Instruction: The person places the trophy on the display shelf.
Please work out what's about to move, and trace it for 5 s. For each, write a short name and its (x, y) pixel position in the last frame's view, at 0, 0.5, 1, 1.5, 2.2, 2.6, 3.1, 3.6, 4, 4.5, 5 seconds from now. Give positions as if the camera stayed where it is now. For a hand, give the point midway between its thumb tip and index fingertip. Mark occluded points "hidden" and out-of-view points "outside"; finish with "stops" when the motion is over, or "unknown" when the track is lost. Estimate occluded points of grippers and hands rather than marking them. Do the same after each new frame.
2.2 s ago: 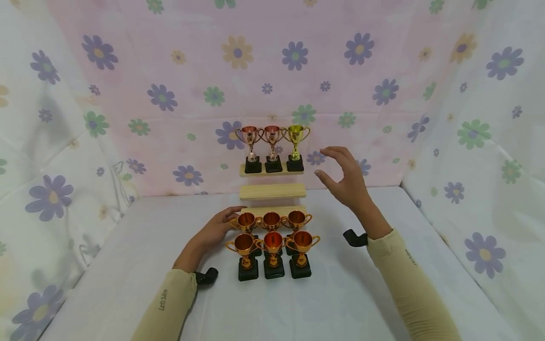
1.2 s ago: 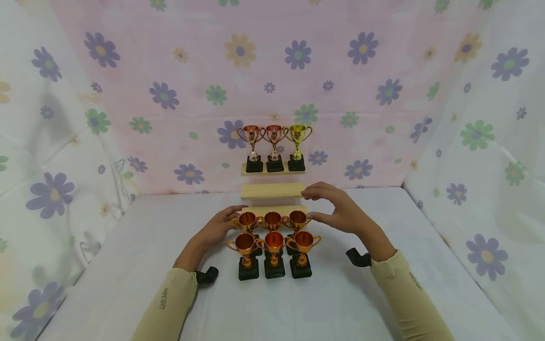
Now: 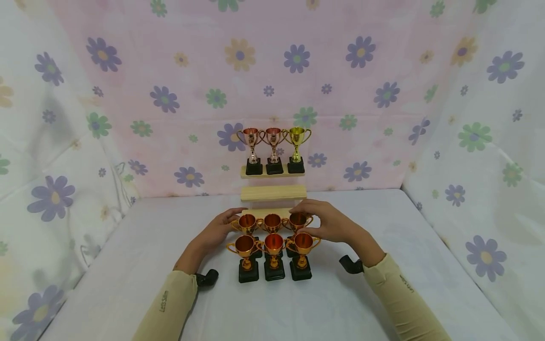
small bronze trophy with black base: (297, 228) (298, 227) (299, 224) (300, 219) (296, 209) (292, 196) (282, 183) (268, 178) (261, 175) (255, 176) (254, 174)
right hand: (288, 223) (289, 220) (291, 216) (293, 210) (289, 197) (284, 184) (273, 169) (258, 164) (250, 163) (243, 162) (242, 161)

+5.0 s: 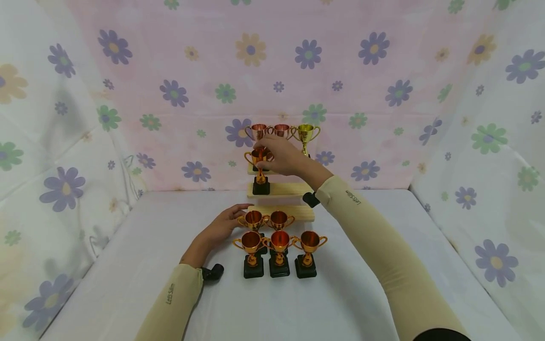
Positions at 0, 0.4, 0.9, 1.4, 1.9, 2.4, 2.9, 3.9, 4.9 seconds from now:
right hand: (250, 157) (249, 157) (250, 155) (263, 152) (288, 169) (304, 196) (304, 222) (298, 245) (303, 239)

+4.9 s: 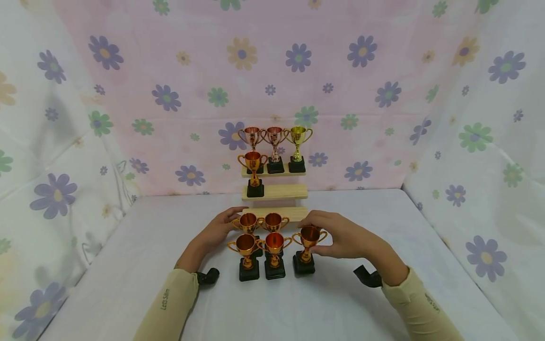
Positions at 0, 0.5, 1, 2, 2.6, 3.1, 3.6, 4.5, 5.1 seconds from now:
small bronze trophy with black base: (307, 250) (312, 240) (314, 231) (305, 209) (297, 192) (286, 181) (281, 175) stops
right hand: (297, 240) (303, 230) (306, 220) (298, 198) (288, 180) (277, 169) (272, 162) (268, 160) (266, 160)

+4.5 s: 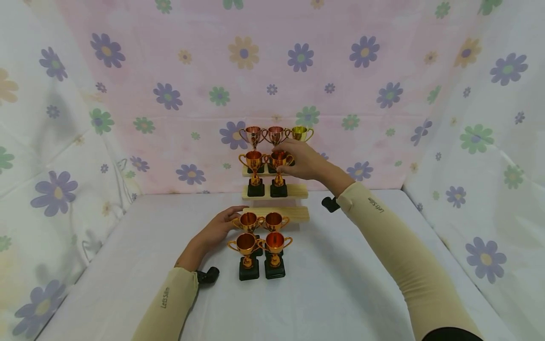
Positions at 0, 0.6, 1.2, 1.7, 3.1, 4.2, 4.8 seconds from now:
right hand: (269, 160) (267, 160) (272, 156) (280, 164) (269, 215) (266, 222) (266, 221)

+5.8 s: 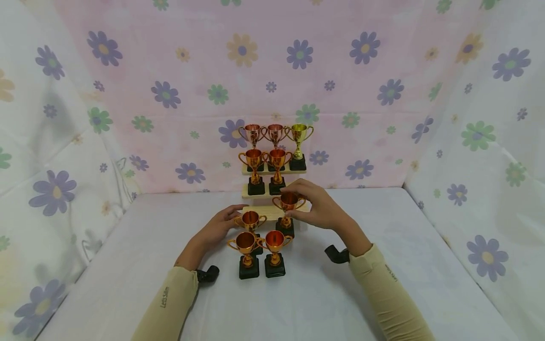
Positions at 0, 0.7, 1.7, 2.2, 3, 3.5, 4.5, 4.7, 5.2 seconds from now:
small bronze trophy with black base: (287, 214) (296, 201) (303, 184) (304, 180) (302, 176) (300, 173) stops
right hand: (277, 204) (288, 188) (299, 171) (299, 167) (295, 162) (294, 159) (293, 158) (293, 158) (302, 157)

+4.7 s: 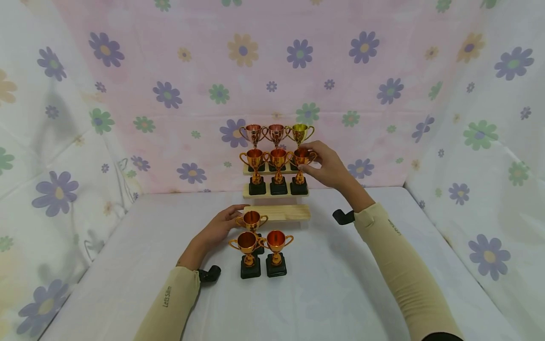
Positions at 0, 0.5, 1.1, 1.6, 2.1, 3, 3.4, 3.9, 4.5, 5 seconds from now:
small bronze trophy with black base: (276, 254) (276, 254) (276, 254) (276, 254) (276, 254) (276, 254) (276, 253) (277, 252) (279, 245) (283, 235)
right hand: (294, 157) (302, 156) (307, 166) (287, 186) (276, 215) (262, 247) (262, 245) (264, 243) (268, 236) (274, 223)

